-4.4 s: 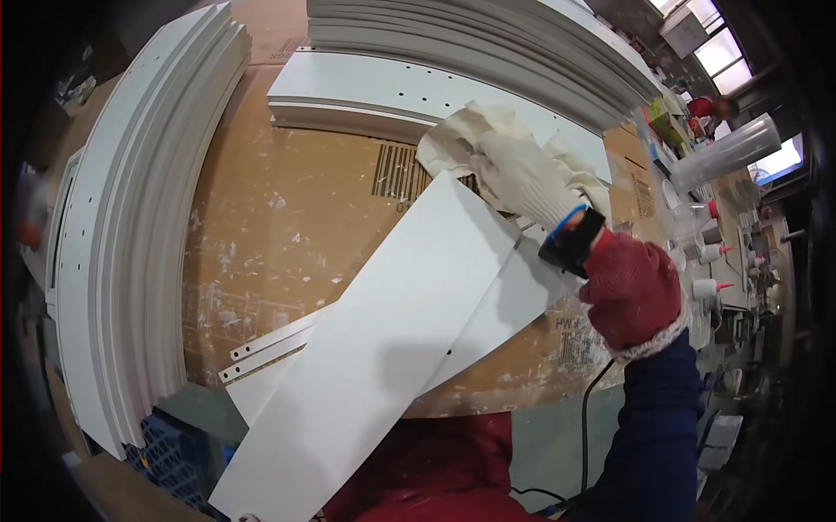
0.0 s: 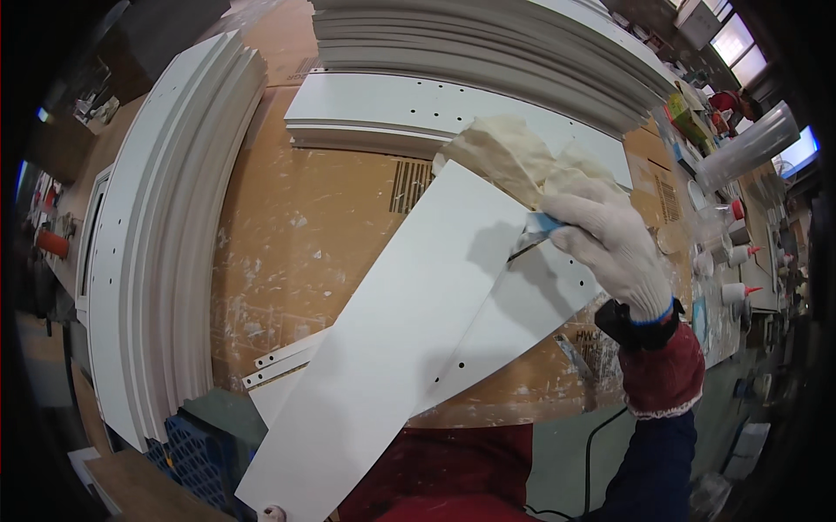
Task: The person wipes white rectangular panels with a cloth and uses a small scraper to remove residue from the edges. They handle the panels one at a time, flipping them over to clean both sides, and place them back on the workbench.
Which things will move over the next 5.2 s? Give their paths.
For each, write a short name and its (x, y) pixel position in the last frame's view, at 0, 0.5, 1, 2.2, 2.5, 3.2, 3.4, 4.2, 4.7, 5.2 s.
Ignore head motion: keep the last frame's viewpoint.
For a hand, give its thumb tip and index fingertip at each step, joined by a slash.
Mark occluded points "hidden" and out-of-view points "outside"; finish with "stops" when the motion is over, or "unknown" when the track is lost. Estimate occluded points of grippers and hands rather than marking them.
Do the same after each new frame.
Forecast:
white rectangular panel: hidden hidden hidden (374, 322) (382, 326) (396, 331) (384, 331) (368, 379) (353, 395) (336, 428)
cream cloth: (522, 159) (522, 159) (522, 159) (517, 165) (532, 153) (545, 121) (488, 151) (406, 287) (300, 443) (457, 329)
small blue scraper: (543, 223) hidden hidden (611, 322) stops
right hand: (566, 238)/(554, 206) (456, 150)/(464, 144) (472, 148)/(479, 137) (572, 191)/(573, 166) (599, 152)/(596, 135) (525, 156)/(530, 156) (464, 195)/(472, 197) (489, 303)/(457, 276) (357, 456)/(332, 447) (450, 285)/(434, 270)

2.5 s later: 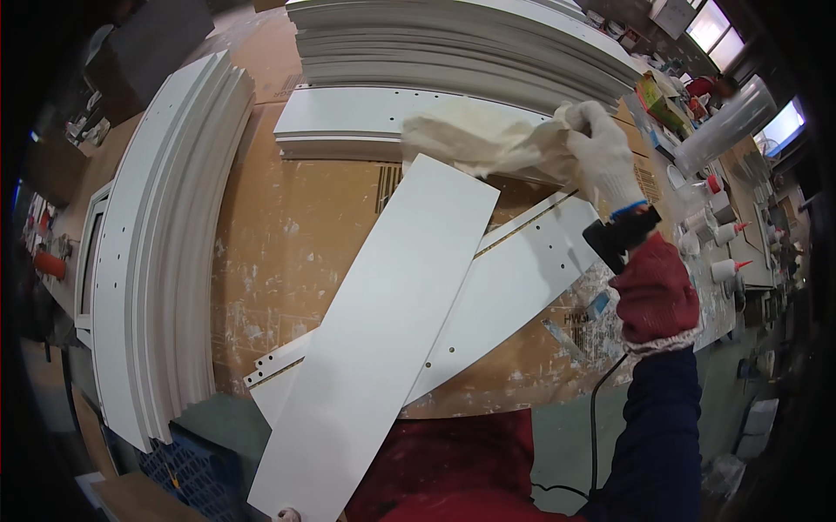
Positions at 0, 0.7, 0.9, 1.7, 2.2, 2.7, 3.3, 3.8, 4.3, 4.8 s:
white rectangular panel: (376, 329) (391, 333) (379, 334) (364, 377) (349, 387) (335, 421) (308, 443) (344, 387) (364, 350) (366, 333)
cream cloth: (503, 147) (513, 117) (460, 146) (396, 271) (309, 426) (445, 312) (307, 448) (277, 498) (404, 348) (462, 220)
left hand: (292, 501)/(292, 487) (296, 508)/(301, 501) (292, 512)/(297, 507) (311, 486)/(311, 472) (275, 481)/(301, 449) (276, 477)/(301, 441) (279, 488)/(302, 453) (326, 486)/(297, 459) (287, 511)/(290, 475) (305, 506)/(297, 484)
right hand: (568, 140)/(564, 126) (498, 151)/(503, 151) (439, 190)/(448, 193) (471, 287)/(437, 264) (357, 450)/(332, 443) (434, 275)/(418, 262) (337, 434)/(319, 409) (295, 501)/(273, 492) (444, 358)/(436, 336) (479, 235)/(476, 225)

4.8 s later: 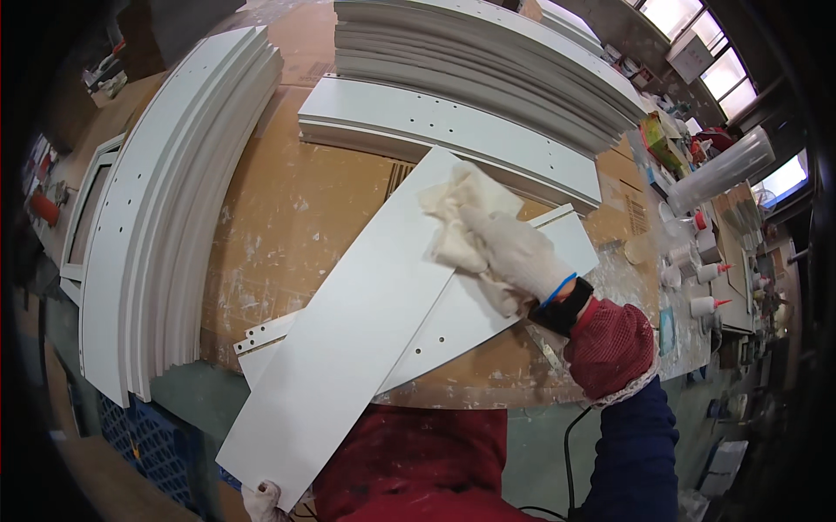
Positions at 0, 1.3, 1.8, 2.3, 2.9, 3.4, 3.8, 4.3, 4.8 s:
white rectangular panel: (355, 320) (370, 323) (367, 319) (313, 316) (318, 270) (127, 182) (140, 179) (131, 167) (131, 167)
cream cloth: (466, 222) (574, 173) (598, 215) stops
left hand: (274, 486)/(267, 463) (233, 474)/(226, 454) (261, 458)/(254, 444) (249, 483)/(259, 455) (237, 493)/(234, 448) (73, 393)/(80, 361) (68, 351)/(83, 331) (225, 431)/(238, 432) (268, 393)/(270, 392)
right hand: (480, 238)/(477, 230) (580, 147)/(579, 133) (577, 241)/(572, 211) (372, 429)/(364, 413) (315, 417)/(300, 409) (337, 414)/(321, 404) (383, 394)/(368, 394) (501, 364)/(493, 361) (604, 260)/(624, 236)

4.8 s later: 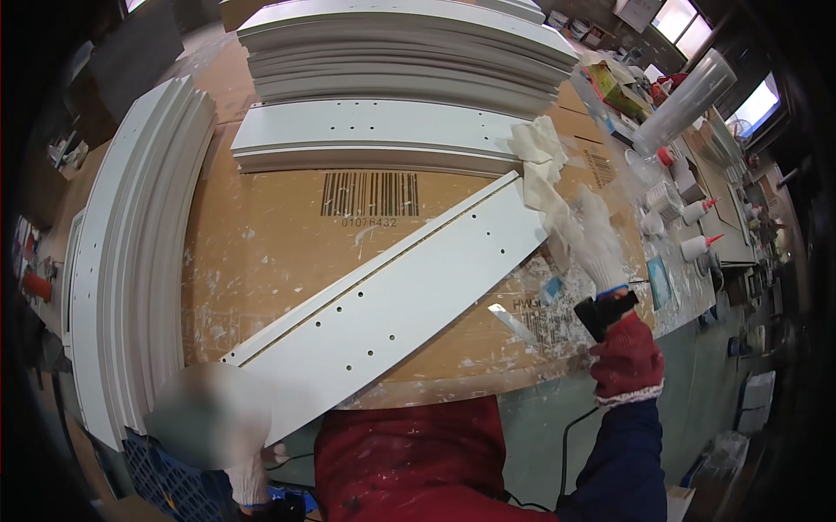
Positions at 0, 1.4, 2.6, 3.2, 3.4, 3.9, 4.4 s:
white rectangular panel: (385, 307) (426, 244) (407, 324) (403, 327) (389, 346) (380, 343) (379, 333)
cream cloth: (542, 170) (511, 167) (517, 203) (565, 150) (497, 206) (396, 279) (470, 253)
left hand: (249, 414)/(254, 414) (307, 359)/(305, 314) (307, 449)/(262, 372) (215, 450)/(204, 441) (239, 459)/(248, 460) (268, 447)/(283, 441) (255, 445)/(277, 440)
right hand: (562, 219)/(580, 189) (460, 167)/(462, 162) (436, 264)/(437, 257) (566, 119)/(564, 116) (505, 193)/(507, 157) (389, 318)/(374, 280) (448, 256)/(446, 236)

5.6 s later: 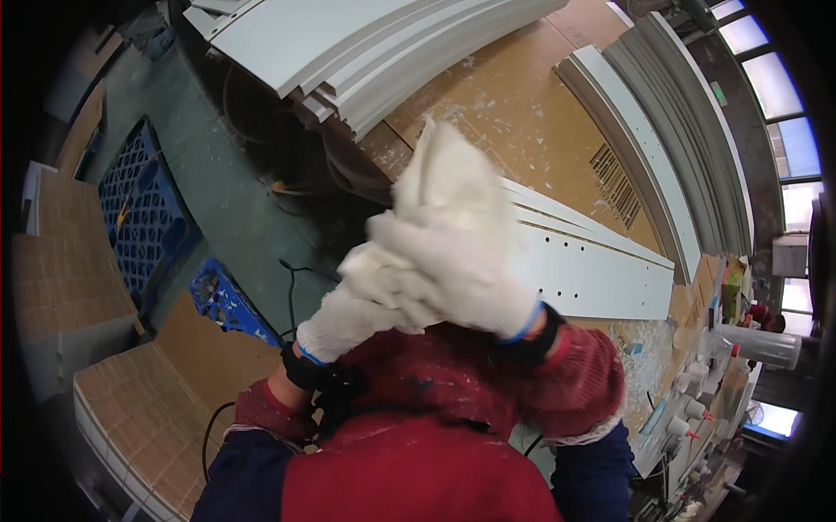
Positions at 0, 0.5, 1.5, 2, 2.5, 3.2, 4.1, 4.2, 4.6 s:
white rectangular panel: (542, 268) (523, 256) (538, 267) (537, 270) (534, 272) (509, 267) (542, 266) (537, 267) (527, 269)
cream cloth: (441, 209) (519, 193) (449, 221) (561, 244) (676, 330) (663, 280) (696, 253) stops
thin metal blade: (613, 346) (613, 346) (613, 346) (613, 346) (613, 346) (613, 346) (613, 346) (613, 346) (596, 340)
left hand: (415, 306)/(415, 274) (419, 296)/(420, 302) (361, 228)/(389, 242) (356, 237)/(351, 244) (357, 244)/(358, 247) (357, 253)/(358, 273) (393, 280)/(388, 282) (385, 273)/(383, 281) (374, 260)/(381, 265)
right hand: (410, 275)/(399, 231) (499, 241)/(508, 218) (432, 309)/(440, 275) (537, 311)/(552, 291) (691, 332)/(703, 329) (653, 272)/(658, 268) (634, 350)/(638, 346) (607, 360)/(617, 353) (584, 359)/(593, 352)

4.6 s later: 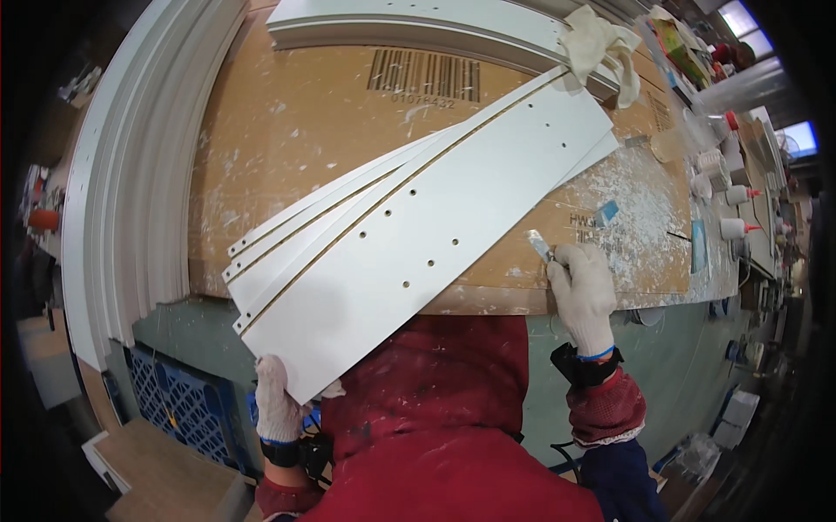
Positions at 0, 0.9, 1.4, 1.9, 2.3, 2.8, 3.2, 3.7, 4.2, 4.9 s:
white rectangular panel: (418, 232) (355, 289) (347, 298) (374, 276) (347, 300) (373, 274) (351, 291) (388, 262) (371, 289) (372, 276)
thin metal blade: (542, 248) (593, 223) (509, 185) (274, 389) (293, 352) (282, 386) (404, 180) (379, 202) (358, 222) (474, 202)
left hand: (267, 357)/(291, 343) (293, 366)/(312, 360) (288, 359)/(314, 362) (258, 330)/(324, 329) (288, 358)/(316, 356) (290, 349)/(319, 344) (304, 368)/(344, 361) (338, 371)/(350, 356) (281, 412)/(288, 390) (250, 424)/(262, 417)
right hand: (553, 270)/(558, 256) (593, 239)/(594, 244) (527, 207)/(530, 183) (322, 401)/(297, 386) (342, 362)/(319, 351) (328, 389)/(313, 383) (433, 207)/(433, 191) (279, 347)/(266, 332) (393, 241)/(399, 234) (507, 227)/(504, 214)

